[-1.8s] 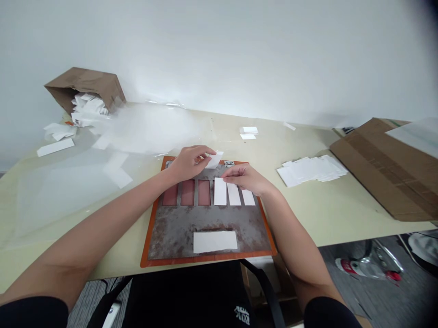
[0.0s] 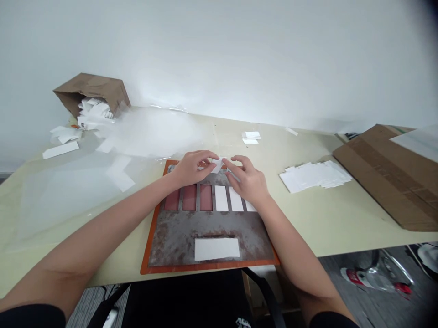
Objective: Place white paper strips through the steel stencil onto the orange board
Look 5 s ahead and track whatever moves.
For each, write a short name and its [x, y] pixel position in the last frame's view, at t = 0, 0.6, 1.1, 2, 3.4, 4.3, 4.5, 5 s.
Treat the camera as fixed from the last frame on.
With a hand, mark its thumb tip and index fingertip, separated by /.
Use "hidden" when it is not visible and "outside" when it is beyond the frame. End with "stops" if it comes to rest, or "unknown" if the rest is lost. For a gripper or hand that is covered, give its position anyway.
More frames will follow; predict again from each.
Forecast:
white paper strip: hidden [217, 175] [208, 197] [207, 197] [206, 198] stops
right hand: [230, 172]/[223, 160] [228, 176]/[226, 178] [212, 186]/[213, 186] [210, 185]/[211, 185] [211, 199]/[210, 186] [216, 187]/[218, 177] [228, 171]/[227, 158] [228, 170]/[225, 160]

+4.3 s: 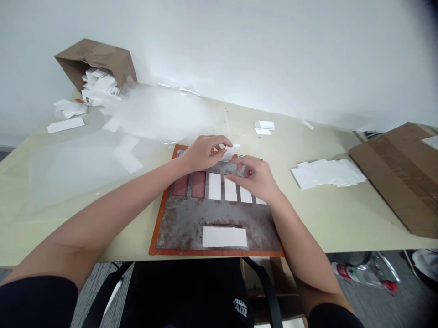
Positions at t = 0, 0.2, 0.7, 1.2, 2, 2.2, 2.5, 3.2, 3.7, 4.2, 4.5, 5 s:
white paper strip: hidden hidden hidden [227, 161] [188, 181] [189, 181] [192, 181] [193, 182] [193, 182] [194, 184] [193, 185] [191, 187]
small stack of white paper strips: [230, 152] [230, 152] [230, 153] [230, 152] [217, 145] [216, 143] [216, 143] [216, 144] stops
left hand: [222, 150]/[230, 149] [224, 150]/[231, 149] [225, 151]/[232, 148] [225, 150]/[232, 148] [211, 143]/[216, 136] [210, 143]/[214, 136] [210, 142]/[213, 136] [210, 142]/[213, 135] [210, 142]/[213, 135] [209, 142]/[213, 135] [209, 142]/[213, 135] [212, 145]/[216, 140]
right hand: [226, 176]/[228, 166] [240, 160]/[240, 146] [240, 159]/[237, 148] [234, 165]/[234, 165] [197, 173]/[205, 169] [197, 173]/[204, 171] [200, 173]/[205, 172] [199, 174]/[205, 172] [200, 174]/[203, 173] [201, 175]/[202, 174] [200, 176]/[201, 174] [225, 158]/[222, 141]

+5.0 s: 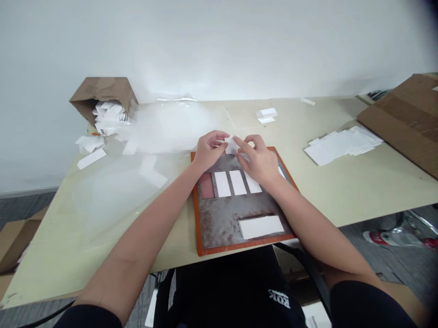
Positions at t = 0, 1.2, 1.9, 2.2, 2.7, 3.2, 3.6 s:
small stack of white paper strips: [231, 145] [223, 136] stops
left hand: [226, 144]/[229, 139] [216, 134]/[214, 129] [213, 133]/[211, 128] stops
right hand: [241, 153]/[234, 139] [209, 174]/[211, 173] [207, 174]/[210, 172] [207, 175]/[210, 172] [208, 175]/[210, 174] [210, 174]/[210, 176] [210, 180]/[210, 178]

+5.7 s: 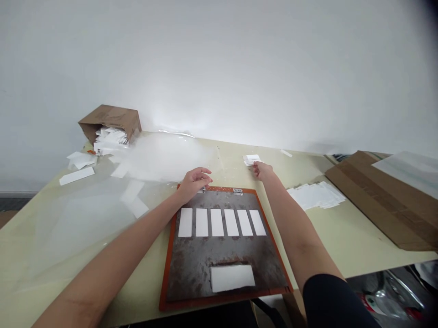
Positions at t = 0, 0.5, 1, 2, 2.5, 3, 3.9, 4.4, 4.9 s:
hinged steel stencil: [224, 241] [224, 241] [224, 241] [224, 241] [227, 239] [233, 186] [222, 153] [218, 157] [209, 164]

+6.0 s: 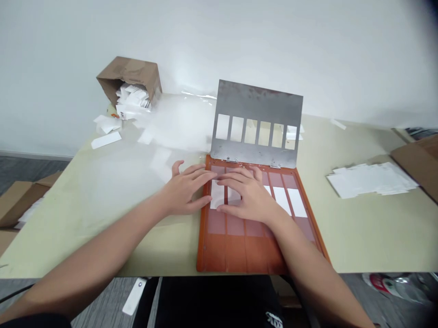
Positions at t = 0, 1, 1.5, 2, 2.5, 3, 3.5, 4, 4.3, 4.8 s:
left hand: [210, 196]/[215, 179] [217, 213]/[216, 177] [216, 208]/[216, 179] [215, 201]/[217, 189] [219, 213]/[217, 190] [218, 204]/[216, 192] [216, 202]/[216, 192] [215, 201]/[214, 194] [215, 201]/[216, 190] [217, 199]/[216, 173]
right hand: [217, 208]/[217, 188] [219, 208]/[223, 189] [219, 208]/[222, 190] [219, 208]/[221, 186] [220, 209]/[220, 188] [217, 203]/[221, 194] [221, 192]/[222, 191] stops

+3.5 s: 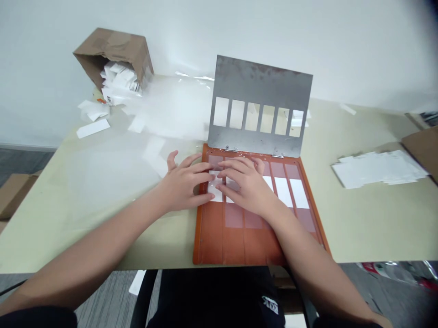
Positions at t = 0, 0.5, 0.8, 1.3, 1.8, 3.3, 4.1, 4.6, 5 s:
left hand: [213, 194]/[213, 184] [212, 193]/[211, 185] [212, 194]/[213, 182] [214, 192]/[213, 164] [213, 192]/[211, 167] [214, 192]/[210, 175] [213, 192]/[215, 176] [213, 193]/[214, 176] [213, 190]/[212, 184]
right hand: [218, 184]/[219, 183] [218, 182]/[219, 186] [219, 180]/[219, 185] [220, 180]/[220, 185] [220, 179]/[216, 176] [219, 181]/[217, 183] [227, 182]/[219, 193] stops

